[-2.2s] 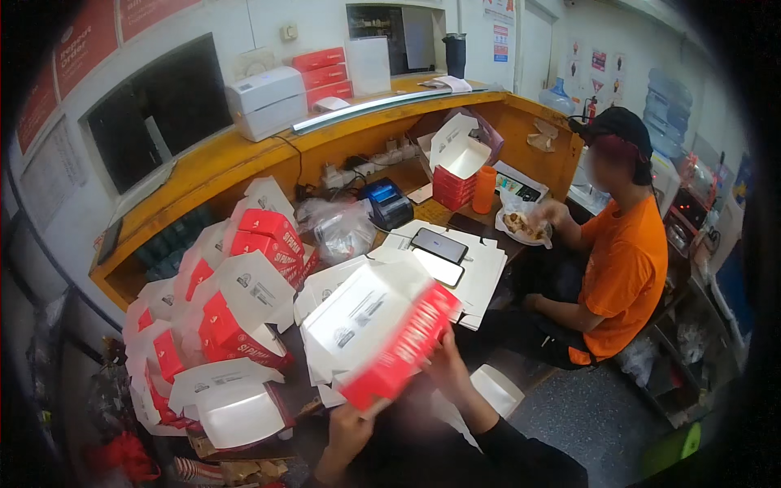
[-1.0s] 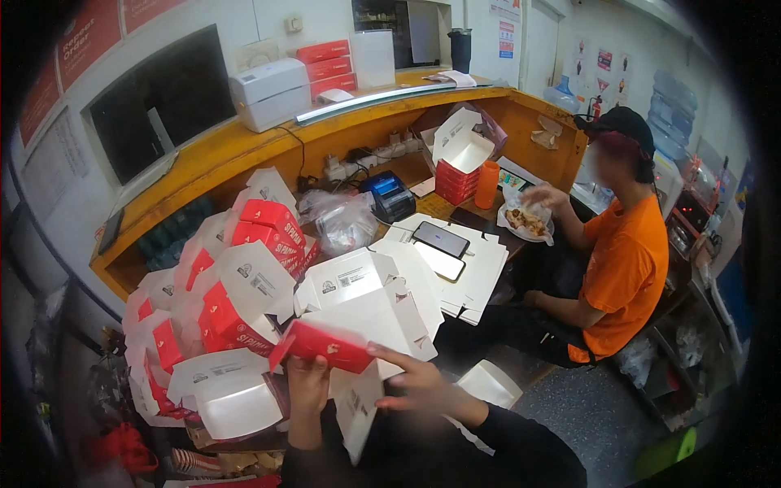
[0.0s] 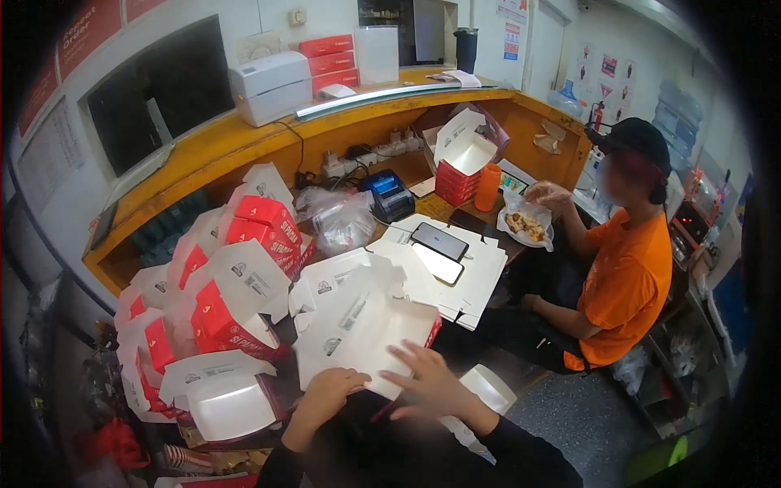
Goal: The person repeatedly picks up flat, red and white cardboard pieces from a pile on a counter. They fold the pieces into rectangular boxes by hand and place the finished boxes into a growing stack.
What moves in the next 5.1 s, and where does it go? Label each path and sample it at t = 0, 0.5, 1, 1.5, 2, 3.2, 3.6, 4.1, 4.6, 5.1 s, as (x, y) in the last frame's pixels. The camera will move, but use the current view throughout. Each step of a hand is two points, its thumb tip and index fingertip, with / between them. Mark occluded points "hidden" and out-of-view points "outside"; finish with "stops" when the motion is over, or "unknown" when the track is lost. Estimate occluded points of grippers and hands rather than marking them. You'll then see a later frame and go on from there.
red and white cardboard box: (369, 339) (373, 346) (380, 357) (212, 422) (228, 393) stops
red and white cardboard box: (336, 281) (336, 281) (336, 281) (336, 281) (336, 281) (336, 281) (336, 281) (365, 320) stops
left hand: (353, 390)/(368, 376) (368, 391)/(376, 385) (355, 394)/(334, 376) (162, 458)/(158, 446) (183, 412)/(177, 412) (237, 439)/(237, 429) (359, 394)/(353, 369) (353, 393)/(351, 370) (352, 383)/(350, 369) (355, 378)/(348, 373)
right hand: (392, 409)/(386, 371) (387, 397)/(391, 389) (371, 427)/(361, 413) (402, 390)/(395, 386) (410, 379)/(403, 374) (380, 387)/(365, 372) (379, 381)/(362, 366) (370, 384)/(360, 367) (370, 378)/(363, 366) (379, 367)/(372, 354)

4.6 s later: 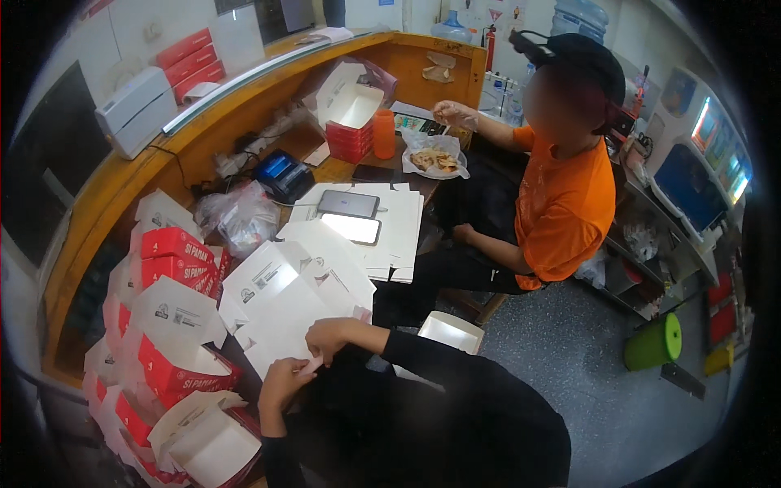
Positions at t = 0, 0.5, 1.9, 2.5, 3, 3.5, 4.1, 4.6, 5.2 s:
red and white cardboard box: (290, 311) (292, 314) (306, 319) (309, 322) (315, 312) (318, 310) (331, 295) (315, 287) (283, 315)
left hand: (314, 377)/(307, 364) (315, 372)/(307, 369) outside/(458, 463) (417, 468)/(426, 428) (369, 447)/(361, 409) (324, 458)/(305, 418) (168, 474)/(137, 443) (163, 479)/(133, 451) (229, 402)/(237, 366)
right hand: (330, 365)/(319, 355) (331, 353)/(320, 343) (351, 336)/(364, 303) (358, 330)/(369, 301) (365, 314)/(374, 289) (368, 307)/(376, 281) (376, 291)/(384, 261) (367, 283)/(370, 256) (348, 354)/(336, 352)

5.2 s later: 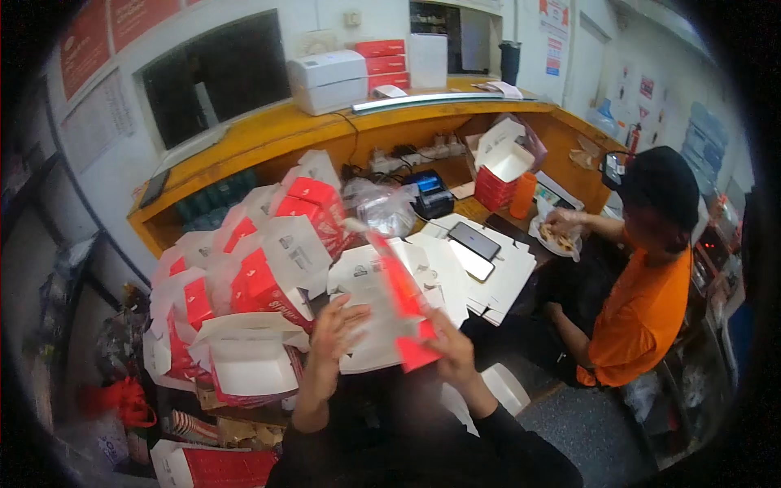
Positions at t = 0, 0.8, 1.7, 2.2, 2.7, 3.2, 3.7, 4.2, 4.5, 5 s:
red and white cardboard box: (397, 293) (396, 295) (410, 330) (397, 326) (397, 323) (430, 349) (463, 330) (437, 324) (447, 321) (400, 327)
left hand: (329, 323)/(348, 304) (414, 323)/(425, 327) (386, 358)/(387, 361) (392, 356)/(389, 361) (398, 356)/(398, 356) (415, 369)/(423, 356) (427, 410)/(427, 381) (410, 404)/(426, 385) (426, 414)/(437, 396) (358, 341)/(354, 324)
right hand: (431, 347)/(426, 338) (420, 372)/(428, 344) (432, 335)/(441, 310) (407, 361)/(405, 342) (414, 358)/(411, 341) (417, 397)/(452, 331) (506, 339)/(498, 316) (493, 327)/(480, 315) (499, 326)/(487, 316) (417, 382)/(416, 371)

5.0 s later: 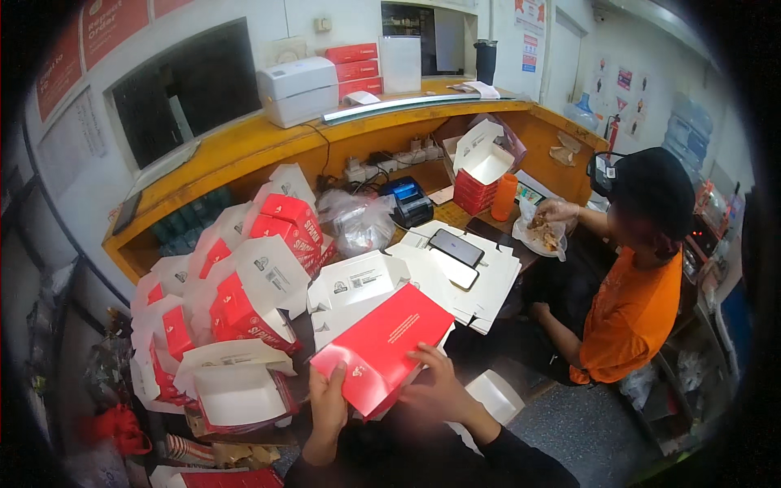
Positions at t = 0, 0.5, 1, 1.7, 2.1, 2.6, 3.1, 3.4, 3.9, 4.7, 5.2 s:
red and white cardboard box: (382, 348) (372, 339) (376, 361) (399, 321) (394, 338) (417, 330) (284, 422) (235, 378) (252, 376) (245, 379) (241, 380)
left hand: (340, 365)/(335, 347) (347, 356)/(336, 336) (377, 360)/(374, 340) (406, 371)/(418, 359) (386, 381)/(389, 376) (404, 379)/(403, 364) (241, 441)/(212, 416) (198, 391)/(176, 371) (205, 383)/(193, 368) (190, 385)/(182, 379) (379, 434)/(379, 426)
right hand: (405, 401)/(403, 390) (388, 403)/(382, 388) (421, 405)/(410, 385) (446, 380)/(447, 352) (412, 386)/(410, 372) (414, 377)/(417, 370) (395, 408)/(389, 393) (390, 396)/(382, 394) (395, 385)/(385, 382) (389, 385)/(377, 366) (403, 374)/(387, 359)

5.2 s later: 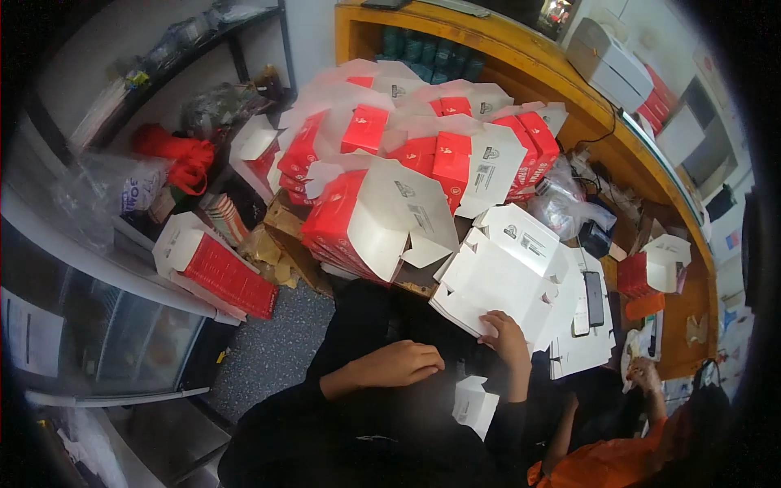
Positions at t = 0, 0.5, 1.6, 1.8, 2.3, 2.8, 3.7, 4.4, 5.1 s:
red and white cardboard box: (500, 274) (500, 274) (512, 275) (513, 278) (623, 272) (546, 299) (551, 302) (570, 306) (511, 309)
left hand: (436, 372)/(440, 365) (447, 376)/(453, 371) (477, 346)/(490, 333) (476, 347)/(489, 316) (475, 333)/(478, 301) (518, 295)/(526, 277) (530, 318)/(536, 319) (518, 334)/(526, 331) (469, 327)/(463, 326)
right hand: (481, 340)/(484, 319) (482, 342)/(486, 320) (489, 324)/(491, 315) (493, 319)/(492, 315) (608, 338)/(613, 332) (499, 374)/(552, 366) (505, 362)/(530, 349) (499, 355)/(541, 358) (492, 336)/(504, 326)

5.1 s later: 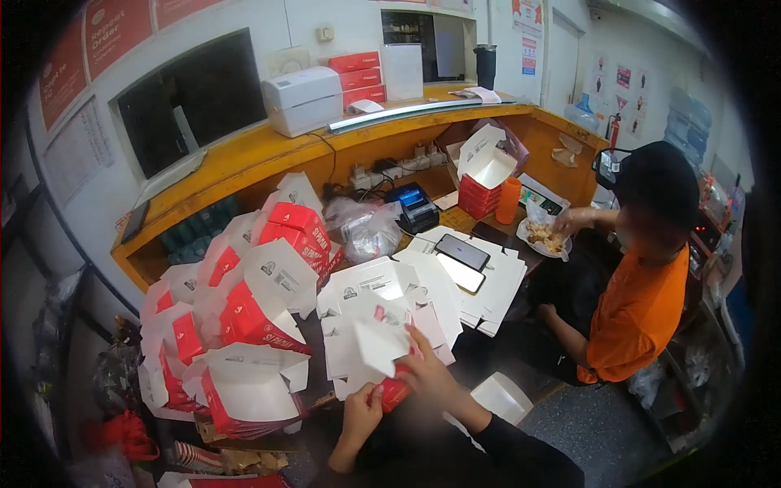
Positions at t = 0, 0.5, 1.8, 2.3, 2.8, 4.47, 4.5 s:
red and white cardboard box: (381, 354) (375, 354) (438, 340) (403, 344) (378, 350) (392, 334) (390, 334)
left hand: (381, 387)/(379, 389) (377, 378)/(378, 378) (412, 423)/(394, 376) (385, 417)/(391, 406) (342, 379)/(329, 359) (380, 386)/(384, 381) (379, 386)/(383, 381)
right hand: (395, 379)/(394, 365) (398, 377)/(392, 359) (491, 331)/(473, 324) (449, 347)/(445, 335) (393, 414)/(377, 395) (403, 406)/(398, 378) (403, 405)/(399, 380)

